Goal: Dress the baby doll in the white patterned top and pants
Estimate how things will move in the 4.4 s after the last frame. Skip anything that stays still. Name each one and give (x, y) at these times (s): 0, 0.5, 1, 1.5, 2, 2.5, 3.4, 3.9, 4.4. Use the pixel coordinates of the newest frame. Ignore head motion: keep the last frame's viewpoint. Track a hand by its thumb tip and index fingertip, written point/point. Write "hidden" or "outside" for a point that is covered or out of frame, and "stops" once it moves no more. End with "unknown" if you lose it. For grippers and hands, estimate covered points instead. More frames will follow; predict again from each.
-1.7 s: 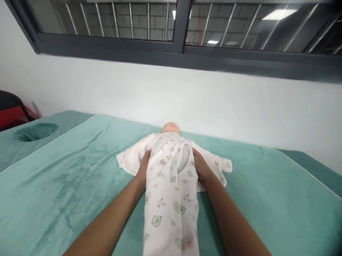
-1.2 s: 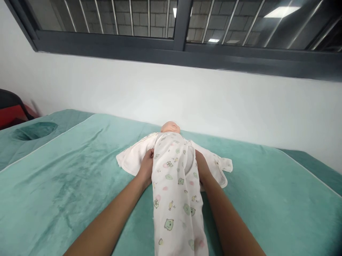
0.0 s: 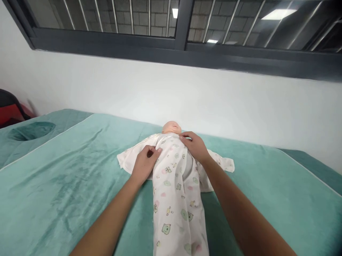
white patterned baby pants: (178, 192) (176, 195) (174, 195) (173, 197) (173, 198) (173, 200) (178, 218) (177, 230) (176, 226)
left hand: (160, 149)/(156, 155) (159, 154)/(152, 162) (149, 152)/(145, 157) (154, 152)/(150, 158) (159, 154)/(149, 163) (153, 156)/(150, 161) outside outside outside
right hand: (182, 137)/(180, 136) (169, 138)/(173, 138) (163, 135)/(163, 134) (173, 138)/(176, 141) (165, 132)/(167, 133) (186, 155)/(186, 149) outside outside outside

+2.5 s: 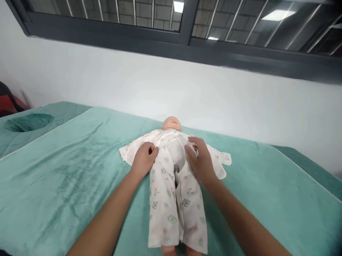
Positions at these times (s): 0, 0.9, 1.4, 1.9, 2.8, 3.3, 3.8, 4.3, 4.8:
white patterned baby pants: (176, 188) (178, 195) (178, 200) (177, 202) (174, 181) (173, 182) (174, 184) stops
left hand: (156, 149)/(153, 153) outside outside outside (173, 133)/(167, 137) (162, 135)/(164, 133) (156, 150)/(159, 149) (156, 153)/(160, 152) (162, 157)/(168, 155)
right hand: (188, 147)/(188, 142) outside outside outside (180, 135)/(183, 139) (177, 132)/(178, 133) (191, 153)/(189, 154) (193, 175)/(186, 177) (182, 182)/(174, 170)

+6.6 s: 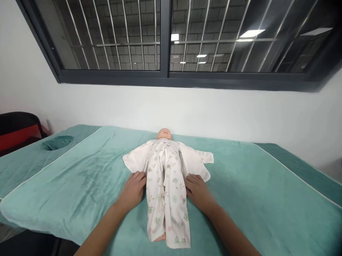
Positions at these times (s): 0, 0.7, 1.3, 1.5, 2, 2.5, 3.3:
left hand: (142, 185)/(148, 185) (140, 179)/(142, 183) (130, 159)/(130, 162) (129, 158)/(130, 164) (129, 158)/(129, 164) (127, 158)/(128, 163) (149, 143)/(152, 146)

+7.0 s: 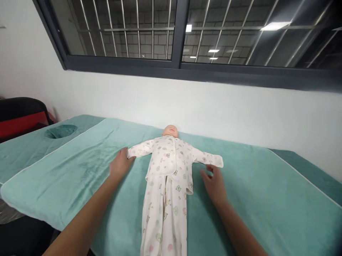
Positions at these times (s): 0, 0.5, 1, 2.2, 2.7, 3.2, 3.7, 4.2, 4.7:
white patterned baby top: (170, 158) (170, 158) (170, 158) (169, 158) (169, 162) (169, 162) (167, 164) stops
left hand: (133, 155)/(127, 150) (124, 150)/(125, 145) (120, 150)/(119, 145) (121, 149)/(122, 145) (168, 133)/(170, 135) (169, 131)/(170, 134) (170, 133)/(170, 132) stops
right hand: (203, 169)/(206, 166) (218, 162)/(220, 160) (222, 158)/(224, 155) (178, 160)/(181, 168) (177, 140)/(179, 145) (173, 132)/(171, 136) (174, 133)/(171, 134) (170, 137)/(168, 137) (170, 136)/(170, 134)

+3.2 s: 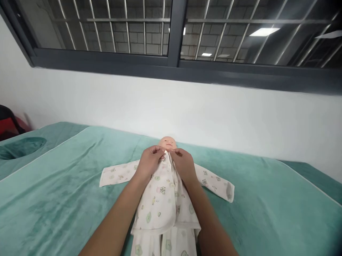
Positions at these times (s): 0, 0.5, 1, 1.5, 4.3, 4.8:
right hand: (171, 151)/(169, 155) (172, 153)/(168, 154) (167, 159)/(165, 158) (168, 157)/(167, 153) unknown

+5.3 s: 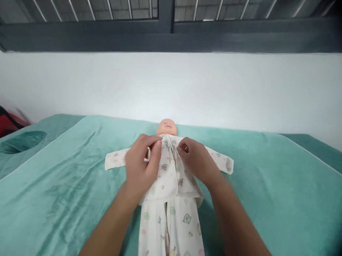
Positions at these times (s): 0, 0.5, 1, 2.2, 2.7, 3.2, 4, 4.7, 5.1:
right hand: (180, 147)/(181, 154) (174, 151)/(177, 156) (174, 145)/(171, 146) (167, 152)/(169, 149) (167, 153)/(166, 150) (165, 154)/(166, 148) (166, 162)/(176, 165) (169, 166)/(176, 167) (169, 169)/(175, 167)

